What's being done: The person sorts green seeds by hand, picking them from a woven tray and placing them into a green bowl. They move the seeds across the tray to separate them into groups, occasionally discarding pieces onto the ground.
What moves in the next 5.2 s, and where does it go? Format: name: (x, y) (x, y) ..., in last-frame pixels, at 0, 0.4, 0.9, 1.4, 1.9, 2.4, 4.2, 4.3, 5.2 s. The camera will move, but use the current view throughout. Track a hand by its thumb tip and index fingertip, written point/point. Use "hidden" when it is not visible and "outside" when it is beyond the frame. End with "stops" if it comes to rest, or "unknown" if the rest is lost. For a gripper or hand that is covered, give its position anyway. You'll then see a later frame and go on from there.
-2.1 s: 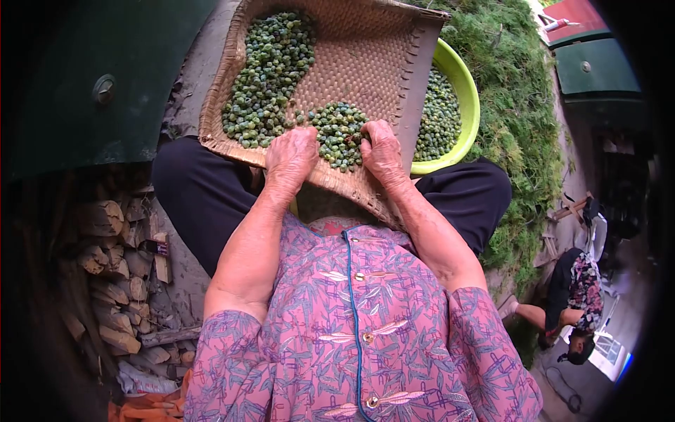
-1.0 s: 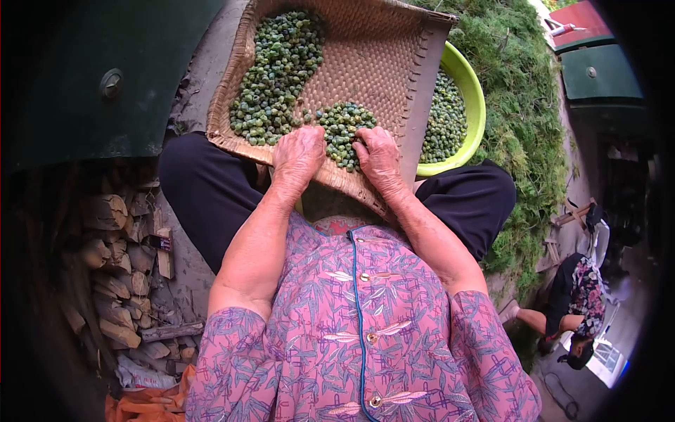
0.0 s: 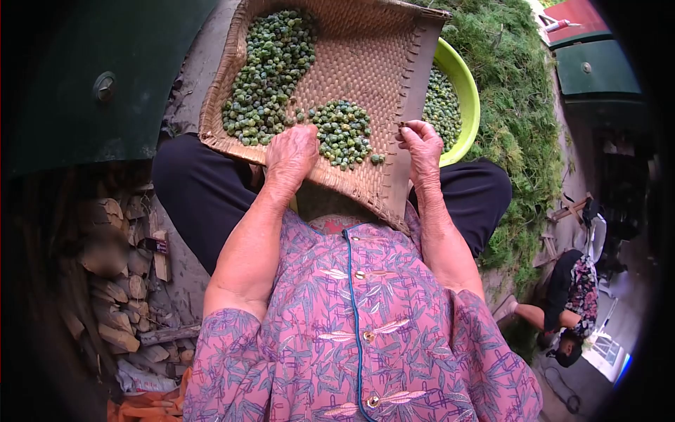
right hand: (403, 129)/(405, 124) (377, 137)/(377, 130) (373, 143)/(375, 134) (350, 145)/(358, 140) (367, 147)/(368, 137) (354, 139)/(356, 129) (346, 140)/(345, 132) (348, 138)/(345, 130) (369, 129)/(368, 121)

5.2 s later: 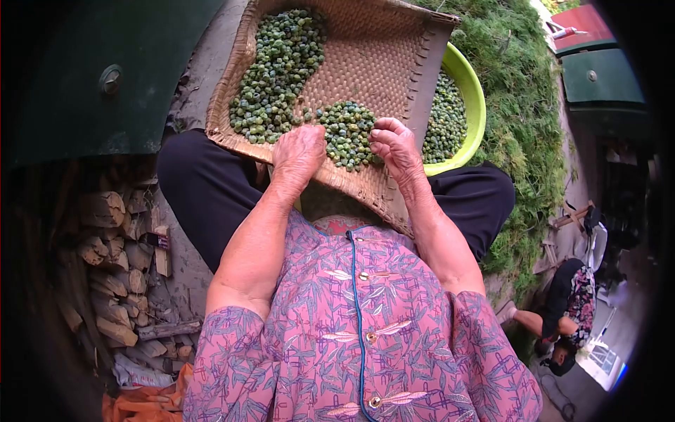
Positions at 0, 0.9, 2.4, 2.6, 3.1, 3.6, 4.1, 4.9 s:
right hand: (376, 132)/(376, 123) (372, 139)/(373, 133) (357, 168)/(348, 164) (359, 166)/(354, 164) (358, 169)/(356, 162) (446, 130)/(436, 127) (344, 157)/(345, 147) (360, 146)/(360, 142)

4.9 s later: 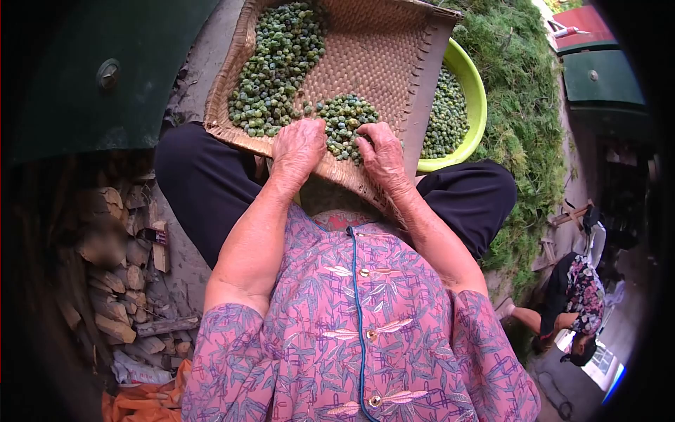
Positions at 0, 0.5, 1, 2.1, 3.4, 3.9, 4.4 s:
right hand: (361, 140)/(361, 135) (451, 117)/(434, 113) (341, 138)/(344, 134) (407, 126)/(401, 125) (367, 118)/(369, 114) (434, 114)/(426, 107) (365, 124)/(367, 116)

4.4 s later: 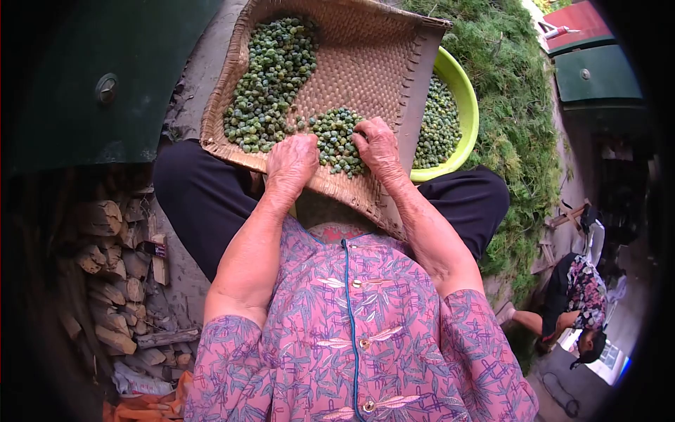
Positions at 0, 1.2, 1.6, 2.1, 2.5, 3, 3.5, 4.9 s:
right hand: (357, 137)/(358, 129) (374, 126)/(375, 118) (420, 113)/(415, 104) (369, 134)/(368, 127) (391, 133)/(392, 128) (385, 134)/(386, 127) (376, 152)/(380, 149) (370, 147)/(371, 143)

